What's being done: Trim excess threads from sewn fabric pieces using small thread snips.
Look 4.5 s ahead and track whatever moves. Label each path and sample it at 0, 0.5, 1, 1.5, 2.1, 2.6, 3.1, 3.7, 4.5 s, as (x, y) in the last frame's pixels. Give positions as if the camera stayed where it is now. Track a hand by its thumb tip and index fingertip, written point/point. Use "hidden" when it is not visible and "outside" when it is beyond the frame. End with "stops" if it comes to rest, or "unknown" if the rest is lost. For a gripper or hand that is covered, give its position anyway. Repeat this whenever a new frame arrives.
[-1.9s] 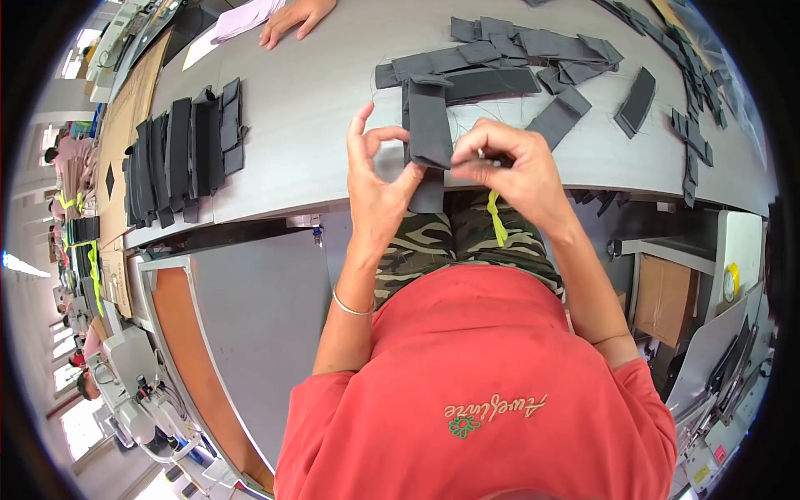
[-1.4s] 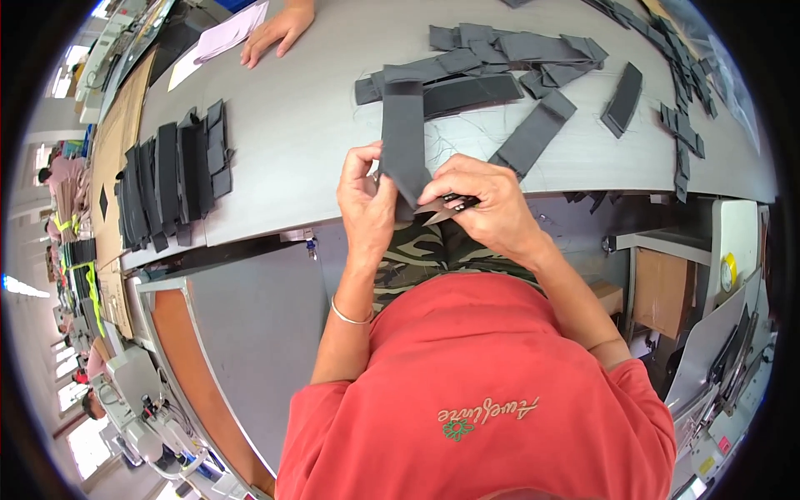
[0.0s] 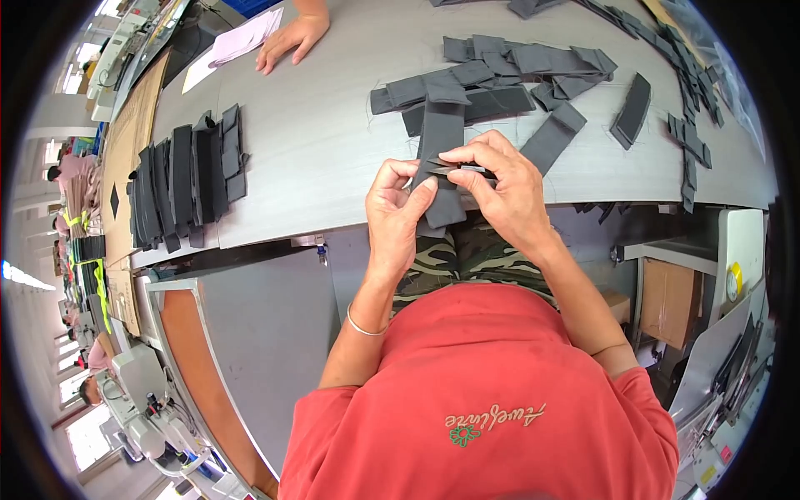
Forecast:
small thread snips with yellow-green cord: (458, 167) (460, 157) (459, 172) (484, 166) (472, 161) (488, 168) (510, 166) (482, 175) (480, 173)
dark gray sewn fabric strip: (440, 140) (433, 150) (435, 148) (428, 146) (446, 160) (432, 162) (435, 164) stops
left hand: (431, 180)/(421, 175) (434, 184)/(421, 173) (448, 198)/(430, 166) (444, 198)/(407, 143) (403, 160)/(374, 133) (436, 145)/(408, 131) (442, 154)/(431, 130) (451, 154)/(434, 143) (450, 153)/(432, 144)
right hand: (453, 177)/(451, 160) (452, 167)/(450, 145) (464, 176)/(450, 167) (458, 169)/(458, 173) (460, 171)/(450, 146) (470, 174)/(457, 143) (491, 174)/(490, 151) (488, 177)/(489, 169) (492, 173)/(492, 165)

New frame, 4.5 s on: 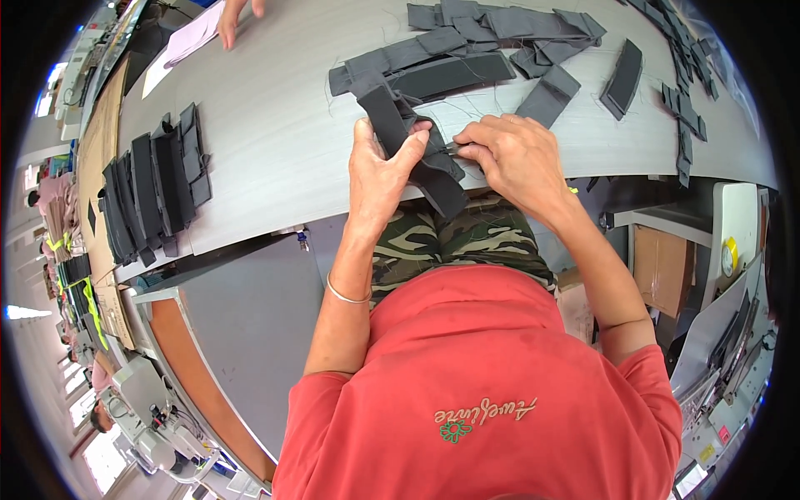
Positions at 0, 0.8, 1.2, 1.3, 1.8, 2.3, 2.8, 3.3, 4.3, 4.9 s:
small thread snips with yellow-green cord: (455, 150) (444, 144) (442, 139) (478, 114) (458, 148) (458, 151) (444, 159) (435, 158) hidden (431, 147)
dark gray sewn fabric strip: (410, 142) (403, 147) (405, 146) (407, 144) (406, 147) (405, 149) (405, 148) (402, 150) (402, 153) (400, 158)
right hand: (468, 149)/(468, 140) (441, 153)/(431, 138) (455, 140)/(444, 131) (469, 128)/(463, 116) (468, 149)/(464, 139) (465, 154)/(461, 145) (462, 158)/(460, 156) (451, 155)/(449, 154) (452, 154)/(437, 152) (454, 148)/(445, 141)

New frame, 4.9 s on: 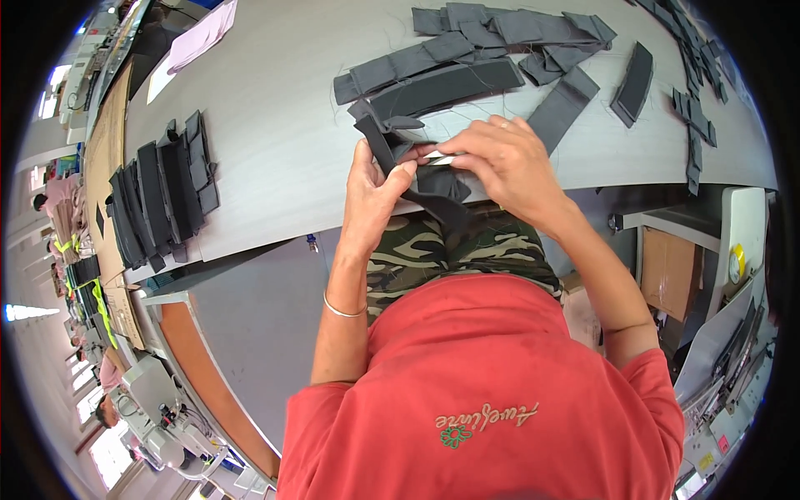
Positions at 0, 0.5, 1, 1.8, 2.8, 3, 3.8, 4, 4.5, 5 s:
small thread snips with yellow-green cord: (439, 159) (477, 131) (468, 124) (489, 124) (517, 119) (516, 118) (502, 125) (496, 124) (536, 108) (542, 105)
dark gray sewn fabric strip: (408, 167) (308, 181) (111, 198) (207, 202) (207, 202) (207, 202) (188, 152) (193, 152) (205, 167) (205, 167)
dark gray sewn fabric strip: (402, 64) (402, 64) (402, 64) (402, 64) (402, 64) (402, 64) (402, 64) (402, 64) (434, 72) (478, 99)
black and gray sewn fabric strip: (452, 85) (452, 85) (452, 85) (452, 85) (452, 85) (452, 85) (452, 85) (452, 85) (452, 85) (466, 102)
left hand: (410, 160)/(399, 134) (302, 176)/(286, 141) (121, 196)/(98, 200) unknown
right hand: (461, 160)/(452, 153) (481, 134)/(476, 121) (477, 128)/(469, 112) (484, 129)/(482, 112) (502, 119)/(501, 103) (502, 120)/(501, 104) (494, 130)/(494, 115) (489, 129)/(491, 114) (523, 113)/(522, 97) (527, 107)/(528, 93)

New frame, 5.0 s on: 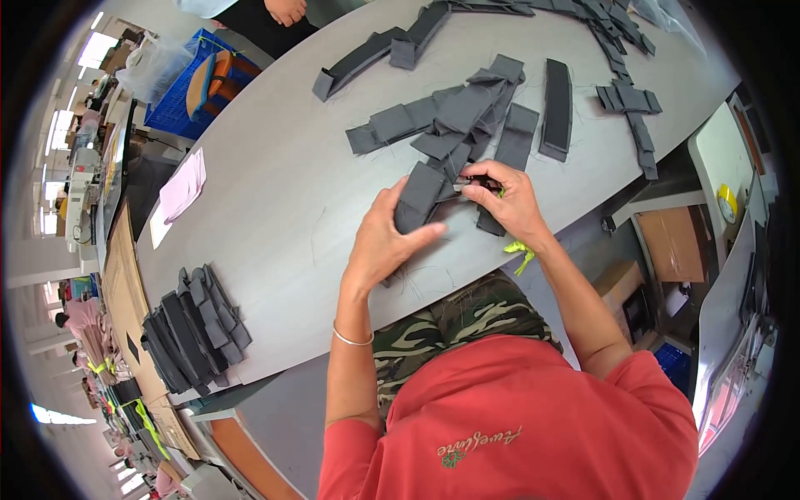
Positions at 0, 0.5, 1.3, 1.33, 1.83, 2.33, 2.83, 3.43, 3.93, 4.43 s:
small thread snips with yellow-green cord: (476, 182) (464, 188) (485, 153) (491, 153) (455, 176) (441, 179) (439, 201) (386, 228) (372, 233) (374, 243)
dark gray sewn fabric strip: (418, 206) (402, 209) (398, 220) (396, 220) (394, 233) (385, 233) (353, 263) (351, 295) (359, 310) (380, 300)
black and gray sewn fabric strip: (409, 216) (424, 225) (424, 224) (424, 224) (424, 224) (426, 225) (430, 240) stops
left hand: (426, 213)/(405, 185) (413, 208)/(396, 193) (410, 222)/(394, 206) (408, 223)/(393, 207) (409, 236)/(388, 213) (400, 238)/(380, 214) (341, 246)/(364, 232) (346, 270)/(363, 253) (363, 287)/(374, 266) (377, 271)/(384, 250)
right hand: (463, 191)/(462, 176) (458, 196)/(455, 179) (484, 157)/(483, 150) (486, 157)/(485, 150) (458, 183)/(458, 168) (447, 181)/(449, 172) (428, 208)/(424, 190) (389, 235)/(380, 219) (389, 232)/(381, 221) (377, 247)/(374, 235)

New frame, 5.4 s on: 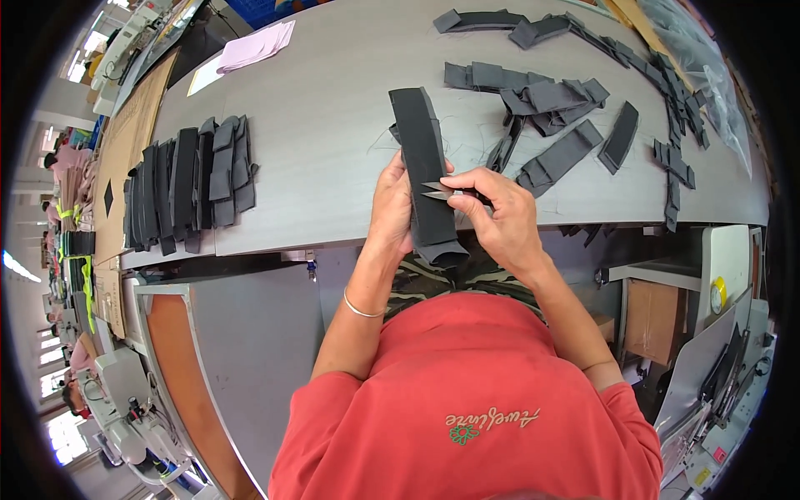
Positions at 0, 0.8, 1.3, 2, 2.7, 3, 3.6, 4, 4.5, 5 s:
small thread snips with yellow-green cord: (454, 192) (518, 138) (499, 119) (500, 139) (487, 157) (510, 152) (643, 168) (486, 183) (482, 179) (509, 161)
dark gray sewn fabric strip: (424, 172) (393, 168) (428, 185) (435, 126) (390, 124) (385, 112) (395, 129) (380, 127) stops
left hand: (422, 157)/(431, 153) (403, 160)/(425, 148) (440, 184)/(445, 168) (407, 163)/(418, 124) (426, 160)/(417, 119) (428, 165)/(390, 111) (408, 155)/(399, 135) (415, 145)/(388, 120) (439, 169)/(395, 125) (423, 157)/(387, 119)
right hand: (453, 197)/(451, 185) (488, 141)/(483, 125) (479, 122)/(475, 96) (464, 148)/(463, 125) (453, 167)/(455, 140) (483, 149)/(465, 147) (582, 157)/(568, 202) (476, 184)/(470, 155) (482, 171)/(482, 159) (490, 166)/(491, 143)

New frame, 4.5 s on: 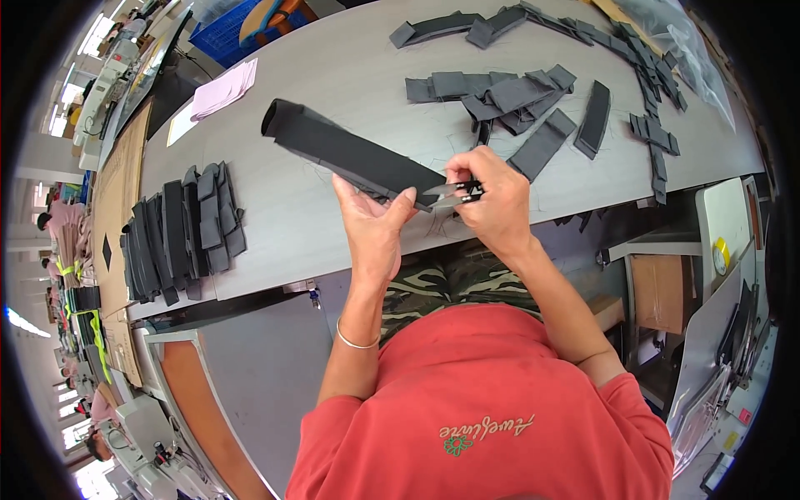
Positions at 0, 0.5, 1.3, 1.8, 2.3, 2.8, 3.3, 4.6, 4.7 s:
small thread snips with yellow-green cord: (456, 192) (480, 169) (458, 183) (530, 142) (519, 91) (461, 114) (456, 174) (435, 198) (425, 211)
dark gray sewn fabric strip: (355, 156) (350, 156) (382, 148) (422, 170) (461, 181) (442, 191) (383, 163) (376, 164) (376, 164)
left hand: (412, 190)/(364, 154) (395, 181)/(355, 148) (416, 184)/(385, 145) (334, 182)/(310, 150) (439, 257)/(441, 207) (455, 219)/(448, 189) (404, 194)/(396, 178) (404, 201)/(390, 179) (404, 201)/(389, 178)
right hand: (456, 184)/(453, 173) (462, 178)/(460, 155) (437, 193)/(438, 157) (500, 170)/(472, 141) (481, 101)/(470, 82) (432, 120)/(423, 104) (443, 183)/(435, 162) (436, 202)/(426, 186) (426, 215)/(418, 199)

